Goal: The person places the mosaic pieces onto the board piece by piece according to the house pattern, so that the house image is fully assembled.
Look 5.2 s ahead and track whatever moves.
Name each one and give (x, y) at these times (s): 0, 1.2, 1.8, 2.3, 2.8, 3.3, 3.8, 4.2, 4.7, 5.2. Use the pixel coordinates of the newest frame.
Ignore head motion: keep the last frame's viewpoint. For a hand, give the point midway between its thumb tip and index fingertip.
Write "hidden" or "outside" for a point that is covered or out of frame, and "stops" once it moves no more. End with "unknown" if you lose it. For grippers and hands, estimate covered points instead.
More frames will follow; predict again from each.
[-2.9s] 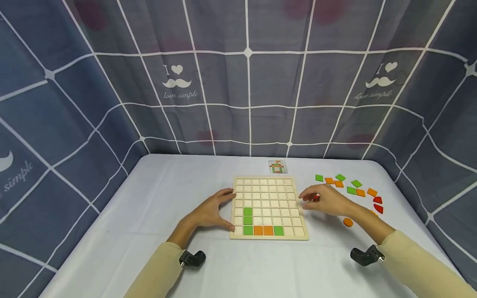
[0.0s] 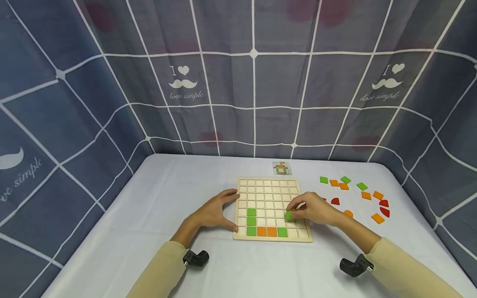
green square tile: (288, 215) (280, 222) stops
green square tile: (323, 180) (323, 180) hidden hidden (323, 179) (324, 180) (310, 189) (293, 202) (280, 211) (279, 214)
right hand: (288, 217) (279, 222) (301, 193) (317, 178) (322, 180) (323, 182) (310, 189) (294, 202) (279, 212) (277, 216)

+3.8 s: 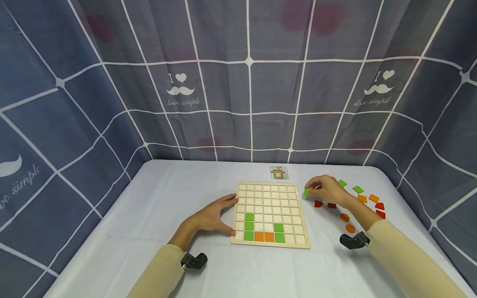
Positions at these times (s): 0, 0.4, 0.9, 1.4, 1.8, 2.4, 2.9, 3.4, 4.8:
green square tile: (306, 192) (290, 205) (278, 214) stops
orange square tile: (330, 186) (330, 186) (330, 186) (330, 186) (330, 186) (330, 186) (330, 186) (330, 186) (325, 194)
right hand: (306, 193) (291, 206) (276, 216) (275, 220) (276, 217) (305, 204) (329, 194) (342, 189) (323, 193)

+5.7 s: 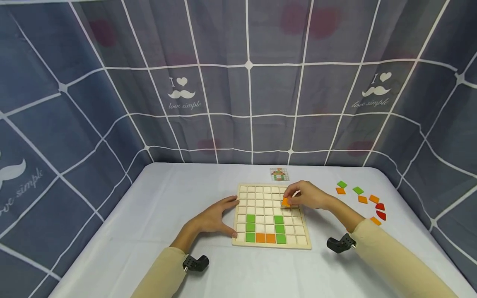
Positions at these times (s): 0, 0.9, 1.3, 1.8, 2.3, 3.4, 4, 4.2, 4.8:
orange square tile: (286, 202) (253, 206) (250, 210) stops
right hand: (285, 202) (250, 206) (248, 211) (261, 204) (286, 199) (341, 188) (342, 194) (342, 195) (337, 195)

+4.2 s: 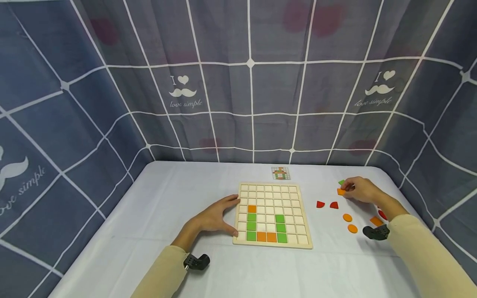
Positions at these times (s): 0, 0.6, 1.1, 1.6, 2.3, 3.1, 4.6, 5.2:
orange square tile: (341, 192) (337, 193) (319, 192) (291, 197) (262, 207) stops
right hand: (344, 195) (339, 194) (320, 194) (292, 198) (262, 208) (263, 209) (343, 200) (374, 222)

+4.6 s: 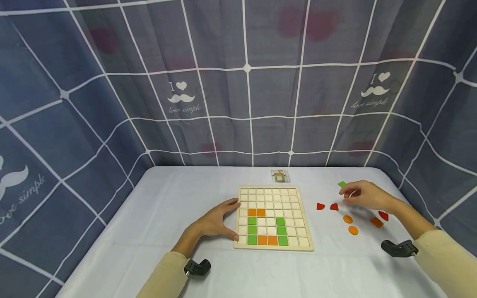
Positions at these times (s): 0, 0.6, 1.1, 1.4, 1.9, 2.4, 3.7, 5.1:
orange square tile: (377, 222) (376, 222) (368, 218) (368, 217) (335, 205) (300, 199) (268, 212) (270, 212)
right hand: (342, 201) (374, 223) (366, 220) (367, 221) (335, 210) (298, 204) (269, 216) (353, 195)

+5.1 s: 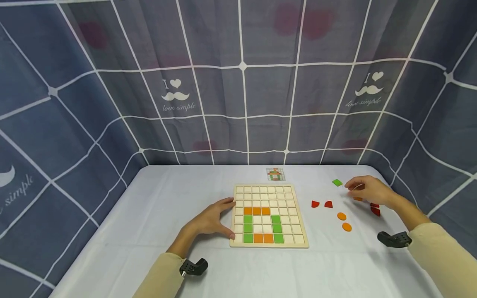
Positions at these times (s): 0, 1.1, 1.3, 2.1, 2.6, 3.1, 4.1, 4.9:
orange square tile: (358, 199) (350, 197) (341, 196) (302, 202) (277, 208) stops
right hand: (347, 193) (349, 199) (340, 196) (302, 203) (277, 210) (273, 213) (317, 200) (314, 206)

